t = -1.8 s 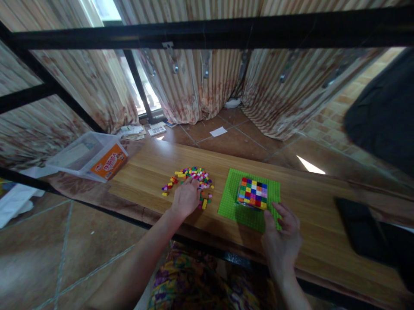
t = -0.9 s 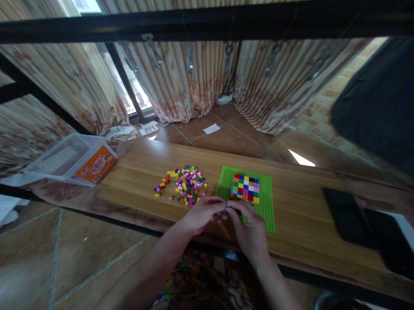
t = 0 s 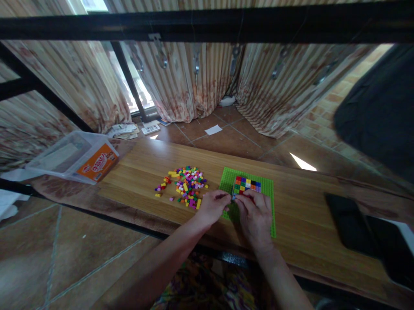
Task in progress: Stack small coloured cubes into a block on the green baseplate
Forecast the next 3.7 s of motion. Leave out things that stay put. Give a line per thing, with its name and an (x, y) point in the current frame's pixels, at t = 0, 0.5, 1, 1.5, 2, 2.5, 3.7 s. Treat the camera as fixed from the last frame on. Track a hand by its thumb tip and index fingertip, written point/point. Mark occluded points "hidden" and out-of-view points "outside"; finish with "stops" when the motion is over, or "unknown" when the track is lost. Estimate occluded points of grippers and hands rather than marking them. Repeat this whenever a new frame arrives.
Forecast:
light blue cube: (234, 198) (235, 196) (235, 196) hidden hidden hidden (228, 209)
left hand: (232, 197)/(232, 201) (234, 194)/(234, 196) (231, 193)/(233, 195) (241, 182)/(240, 173) (239, 188)/(240, 180) (242, 193)/(241, 185) (220, 203)/(218, 188)
right hand: (238, 200)/(235, 197) (240, 198)/(239, 199) (246, 201)/(244, 196) (253, 182)/(252, 174) (257, 188)/(251, 179) (262, 196)/(255, 187) (255, 199)/(256, 190)

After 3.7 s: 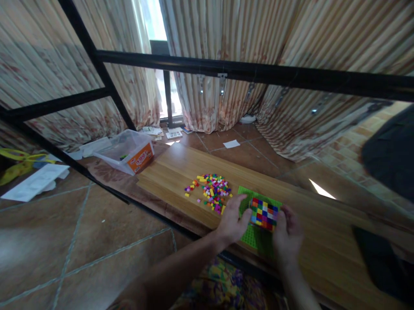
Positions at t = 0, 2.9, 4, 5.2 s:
yellow brick: hidden (267, 200) (257, 198) (257, 200)
right hand: (282, 213)/(282, 206) (275, 201)/(268, 202) (264, 198)/(258, 201) (292, 233)/(291, 234)

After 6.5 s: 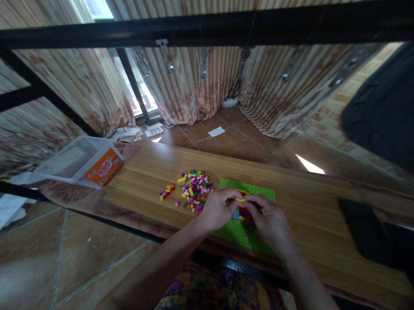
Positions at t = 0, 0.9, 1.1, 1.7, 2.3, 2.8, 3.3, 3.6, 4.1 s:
yellow brick: hidden hidden hidden hidden hidden hidden (169, 188) (174, 198) (239, 221)
left hand: (240, 201)/(244, 204) (238, 190)/(242, 189) (237, 189)/(242, 189) (240, 189)/(241, 190) (195, 185)/(200, 182) (177, 184)/(182, 184) (168, 192)/(169, 191) (175, 202)/(170, 201) (235, 224)/(241, 220)
right hand: (246, 202)/(241, 200) (248, 193)/(245, 193) (246, 192)/(244, 192) (245, 191)/(244, 193) (259, 203)/(258, 201) (193, 194)/(190, 195) (193, 191)/(189, 191) (197, 192)/(191, 186) (287, 246)/(283, 234)

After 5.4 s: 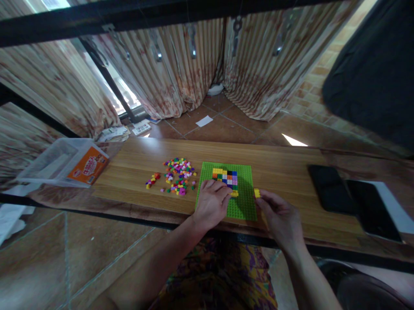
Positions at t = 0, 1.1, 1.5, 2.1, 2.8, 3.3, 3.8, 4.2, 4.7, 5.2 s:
yellow brick: (257, 193) (233, 190) stops
magenta brick: hidden hidden hidden hidden (172, 191) (172, 191) (175, 194) (175, 193) (175, 185) (186, 192)
left hand: (231, 194)/(233, 195) (230, 195)/(232, 195) (230, 196)/(233, 192) (230, 195)/(233, 193) (186, 202)/(189, 191) (158, 200)/(162, 193) (150, 194)/(148, 180) (161, 196)/(164, 183) (162, 193)/(163, 181) (190, 193)/(194, 194)
right hand: (257, 198)/(255, 192) (240, 190)/(231, 190) (240, 190)/(231, 191) (236, 190)/(238, 190) (263, 203)/(263, 202) (216, 216)/(215, 213) (181, 196)/(180, 191) (182, 193)/(180, 192) (182, 187)/(180, 183) (190, 196)/(191, 192)

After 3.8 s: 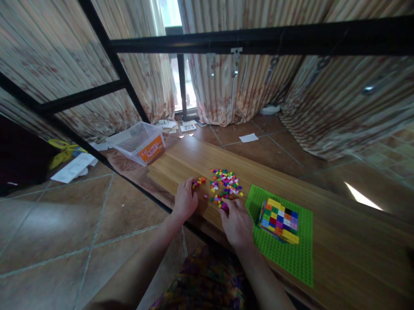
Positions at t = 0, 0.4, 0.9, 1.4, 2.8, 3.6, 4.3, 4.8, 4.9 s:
magenta brick: (224, 206) (225, 204) (230, 198) (252, 214) (294, 208) stops
left hand: (193, 193)/(196, 179) (204, 200)/(211, 188) (209, 198)/(213, 187) (247, 214)/(250, 217) (289, 204)/(289, 211) (222, 175)/(225, 178) (227, 180)/(228, 183) (237, 182)/(237, 184) (246, 195)/(248, 196)
right hand: (223, 208)/(222, 202) (226, 207)/(223, 204) (231, 201)/(228, 196) (249, 219)/(245, 213) (299, 210)/(289, 209) (311, 233)/(307, 230) (302, 239)/(299, 237) stops

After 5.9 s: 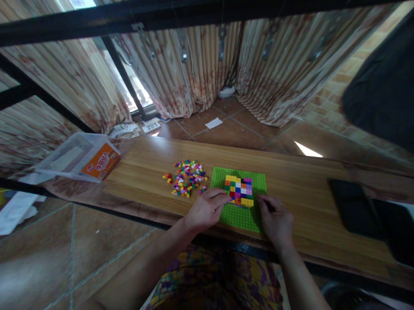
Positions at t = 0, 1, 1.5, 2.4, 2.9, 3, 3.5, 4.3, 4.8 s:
left hand: (226, 201)/(233, 202) (226, 201)/(232, 202) (226, 204)/(232, 202) (222, 203)/(225, 198) (225, 202)/(228, 201) (226, 201)/(228, 201) (226, 201)/(228, 197) (210, 207)/(214, 197) (170, 196)/(169, 186)
right hand: (260, 200)/(256, 198) (260, 200)/(257, 199) (262, 200)/(258, 198) (232, 201)/(229, 199) (233, 202)/(228, 199) (233, 202)/(227, 199) (233, 204)/(226, 200) (231, 210)/(225, 200) (206, 199)/(201, 196)

